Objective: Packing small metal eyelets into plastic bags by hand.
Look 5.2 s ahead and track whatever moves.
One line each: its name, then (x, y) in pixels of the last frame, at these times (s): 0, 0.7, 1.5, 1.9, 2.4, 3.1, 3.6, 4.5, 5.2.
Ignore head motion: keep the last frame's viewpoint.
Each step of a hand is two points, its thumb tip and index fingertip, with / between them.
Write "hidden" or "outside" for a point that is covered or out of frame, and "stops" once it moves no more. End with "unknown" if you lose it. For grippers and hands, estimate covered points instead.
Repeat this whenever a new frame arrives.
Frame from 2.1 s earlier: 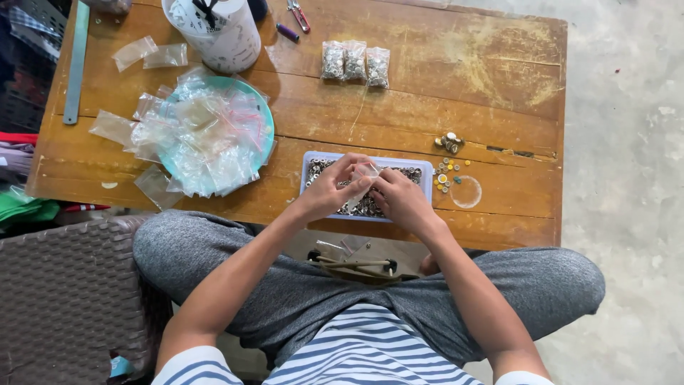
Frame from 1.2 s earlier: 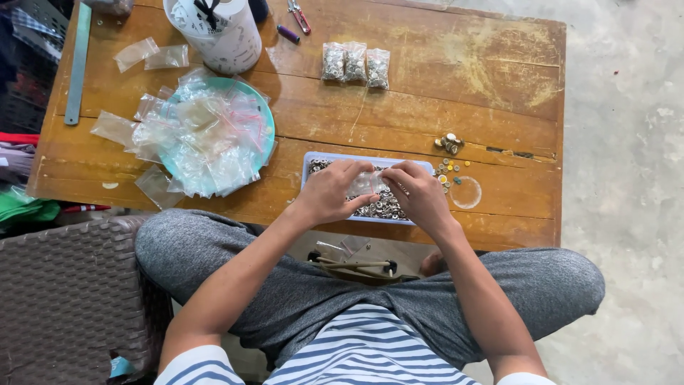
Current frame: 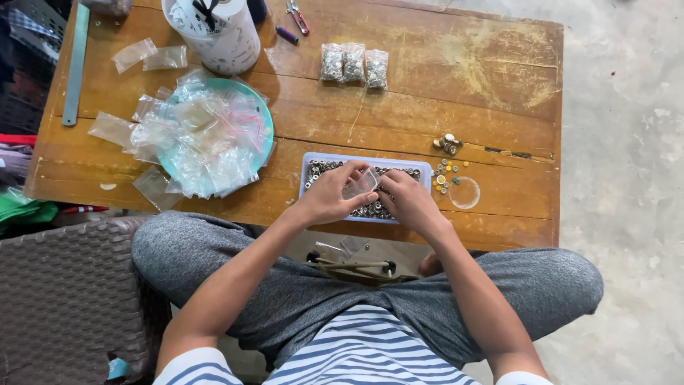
right hand: (380, 195)/(380, 190) (380, 185)/(376, 175) (383, 179)/(373, 167) (378, 193)/(378, 189) (383, 191)/(376, 184) (378, 195)/(377, 189) (387, 188)/(382, 183) (379, 188)/(373, 180) (383, 197)/(381, 190)

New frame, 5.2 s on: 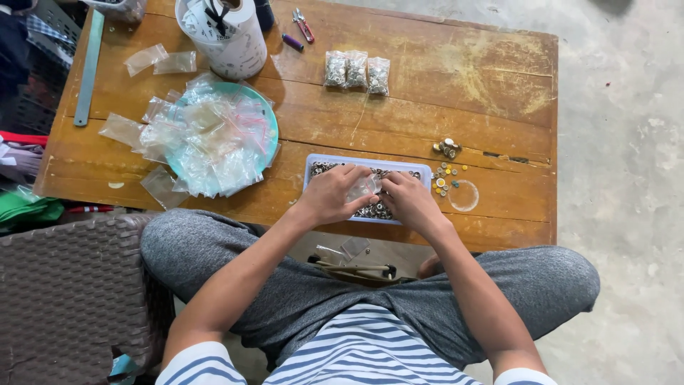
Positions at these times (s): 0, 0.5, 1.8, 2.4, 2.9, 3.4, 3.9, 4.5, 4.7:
right hand: (384, 198)/(383, 191) (385, 193)/(381, 182) (370, 205)/(361, 196) (380, 199)/(372, 184) (371, 208)/(364, 193) (370, 214)/(361, 196) (375, 209)/(364, 186) (398, 178)/(392, 170) (386, 201)/(377, 176)

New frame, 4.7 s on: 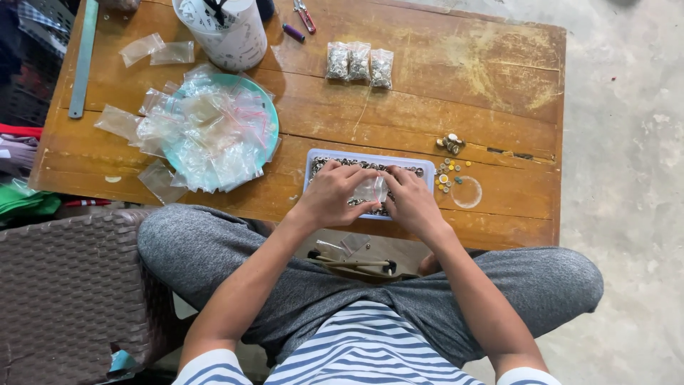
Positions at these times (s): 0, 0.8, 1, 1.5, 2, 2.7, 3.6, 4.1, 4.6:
small clear plastic zip bag: (370, 190) (368, 188) (367, 184) (368, 184) (367, 178) (366, 180) (368, 180) (365, 177) (369, 183)
left hand: (378, 206)/(381, 174) (375, 203)/(377, 174) (372, 199)/(374, 169) (373, 195)/(375, 171) (373, 190)/(374, 166) (375, 191)/(371, 167) (377, 190)/(372, 166) (375, 189)/(371, 160) (376, 195)/(378, 169)
right hand: (388, 199)/(380, 173) (388, 185)/(383, 178) (391, 183)/(385, 181) (392, 181)/(386, 172) (385, 185)/(382, 180) (393, 180)/(392, 172) (394, 176)/(392, 167) (381, 189)/(378, 180) (385, 186)/(386, 178)

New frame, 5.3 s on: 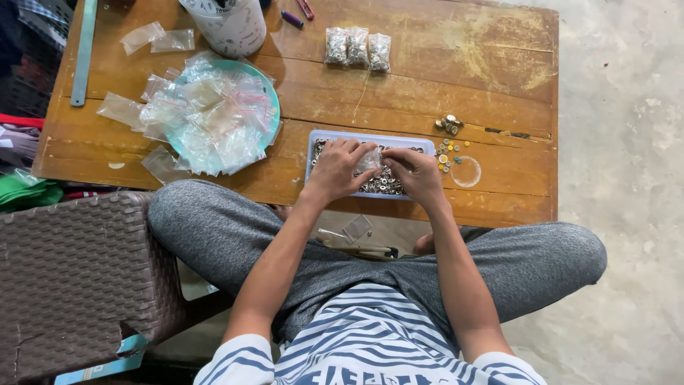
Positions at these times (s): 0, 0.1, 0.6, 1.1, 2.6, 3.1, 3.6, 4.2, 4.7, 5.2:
small clear plastic zip bag: (369, 161) (368, 162) (369, 162) (364, 156) (329, 137) (360, 152) (367, 159) stops
left hand: (378, 173)/(377, 146) (378, 173)/(377, 146) (376, 173)/(377, 146) (375, 164)/(372, 139) (336, 131)/(334, 121) (373, 157)/(365, 139) (378, 165)/(372, 146) (372, 157)/(366, 144) stops
right hand: (386, 161)/(382, 154) (384, 161)/(381, 153) (383, 164)/(381, 157) (385, 158)/(381, 143) (375, 170)/(373, 153) (384, 163)/(377, 156) (388, 158)/(384, 153) (375, 169)/(374, 156) (379, 167)/(374, 159) (382, 170)/(380, 164)

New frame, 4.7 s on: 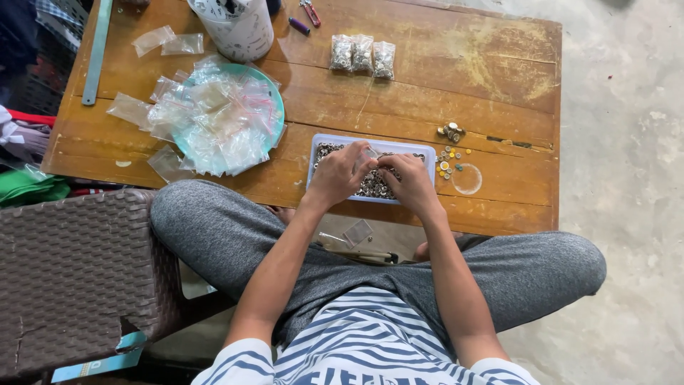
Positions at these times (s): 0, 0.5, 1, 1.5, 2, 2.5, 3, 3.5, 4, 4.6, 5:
small clear plastic zip bag: (366, 158) (367, 158) (367, 158) (369, 170) (368, 162) (368, 162) (372, 169) (352, 153) (350, 149) (365, 163) (368, 162)
left hand: (376, 162)/(368, 148) (376, 162)/(368, 147) (377, 163)/(369, 147) (382, 178)/(377, 154) (379, 168)/(372, 151) (378, 169)/(371, 152) (380, 180)/(375, 158) (368, 154)/(359, 140) (363, 153)/(352, 137) (379, 169)/(369, 152) (377, 167)/(371, 154)
right hand: (381, 171)/(375, 163) (383, 174)/(381, 168) (386, 170)/(385, 163) (384, 165)/(378, 160) (380, 177)/(379, 170) (386, 167)/(381, 163) (387, 163)/(389, 156) (376, 160)/(371, 149) (376, 175)/(373, 171) (388, 161)/(393, 151) (397, 158)/(392, 152)

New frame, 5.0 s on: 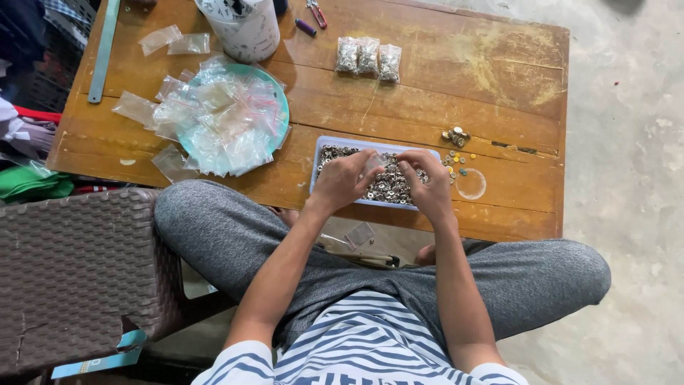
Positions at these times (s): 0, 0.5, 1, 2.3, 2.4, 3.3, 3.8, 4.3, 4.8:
left hand: (381, 171)/(375, 157) (378, 164)/(369, 153) (379, 164)/(368, 152) (382, 170)/(375, 157) (383, 171)/(376, 158) (376, 161)/(367, 149) stops
right hand: (401, 162)/(397, 156) (379, 187)/(381, 165) (374, 165)/(381, 167) (385, 162)/(370, 144) (384, 161)/(371, 143) (388, 163)/(377, 157) (390, 161)/(385, 141) (375, 170)/(376, 169) (389, 156)/(388, 155)

